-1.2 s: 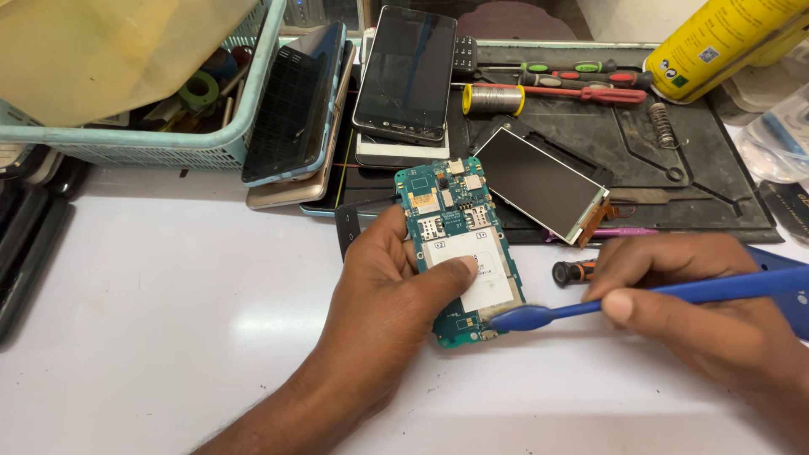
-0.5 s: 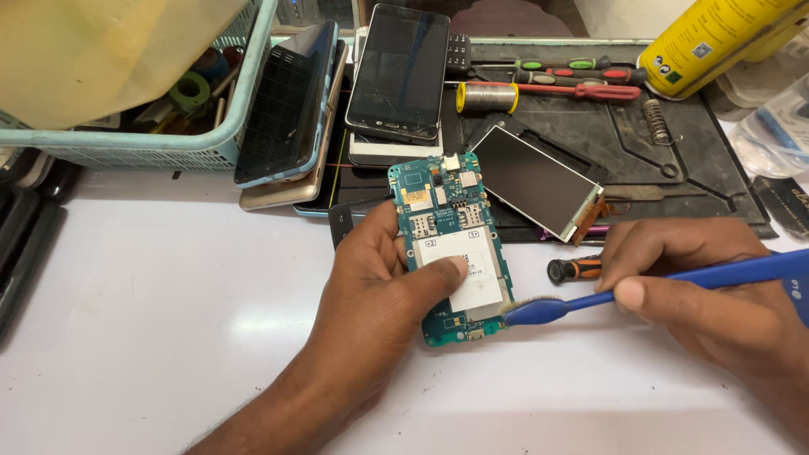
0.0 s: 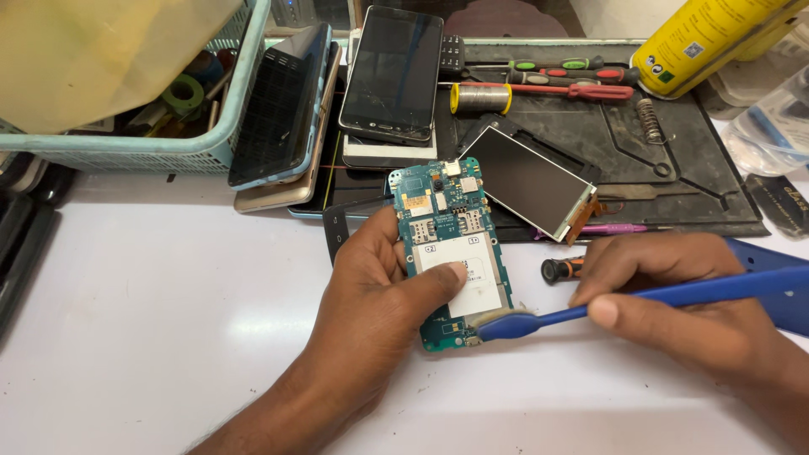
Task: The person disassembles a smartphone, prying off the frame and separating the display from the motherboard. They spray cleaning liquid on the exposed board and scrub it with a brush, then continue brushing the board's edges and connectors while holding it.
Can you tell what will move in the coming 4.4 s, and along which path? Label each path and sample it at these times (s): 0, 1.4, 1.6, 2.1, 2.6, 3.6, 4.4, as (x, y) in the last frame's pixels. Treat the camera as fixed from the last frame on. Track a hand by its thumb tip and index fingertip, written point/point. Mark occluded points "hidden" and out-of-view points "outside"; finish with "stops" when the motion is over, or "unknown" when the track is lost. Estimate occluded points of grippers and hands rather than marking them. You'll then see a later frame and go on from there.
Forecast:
green smartphone motherboard: (451, 253) (432, 281) (435, 285) (441, 293) (454, 300) (467, 313) (472, 326)
blue toothbrush: (657, 298) (660, 276) (661, 278) (655, 280) (656, 281) (658, 285) (660, 287)
left hand: (461, 270)/(455, 224) (406, 232)/(515, 234) (410, 236)/(520, 243) (410, 217)/(517, 267) (408, 199)/(524, 278) (409, 220)/(532, 302) (428, 237)/(538, 321)
right hand: (603, 315)/(592, 309) (612, 278)/(599, 274) (615, 283)/(600, 276) (615, 284)/(600, 280) (615, 285)/(597, 280) (613, 290)/(595, 285) (612, 293)/(597, 287)

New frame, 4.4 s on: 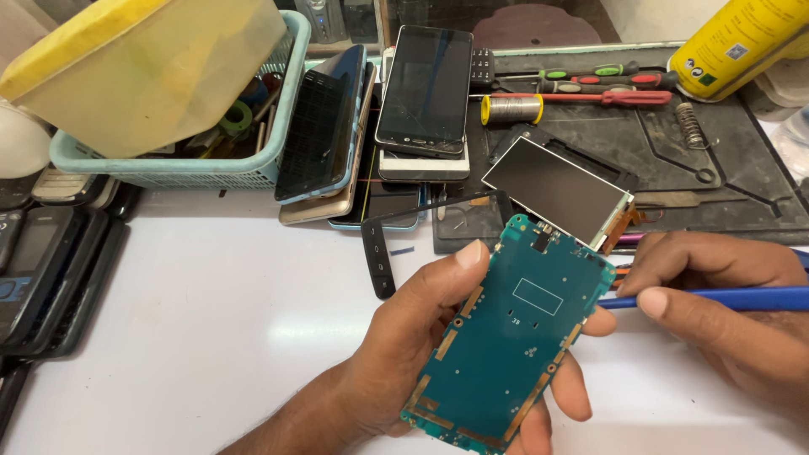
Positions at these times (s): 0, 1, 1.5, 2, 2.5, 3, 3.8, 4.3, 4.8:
green smartphone motherboard: (508, 336) (540, 322) (519, 332) (520, 328) (529, 315) (580, 312) (587, 327) stops
blue toothbrush: (708, 298) (726, 297) (736, 296) (728, 301) (730, 354) (762, 288) stops
left hand: (463, 248)/(577, 333) (564, 361)/(566, 280) (560, 386)/(532, 258) (568, 387)/(529, 267) (595, 377)/(517, 260) (522, 311)/(549, 319) (528, 372)/(553, 342) (541, 394)/(557, 348) (522, 383)/(554, 345)
right hand: (654, 304)/(638, 298) (657, 304)/(641, 297) (664, 301)/(642, 295) (652, 300)/(628, 284) (609, 338)/(578, 331) (665, 269)/(624, 269) (659, 274)/(646, 297) (659, 274)/(655, 303) (657, 275)/(656, 306)

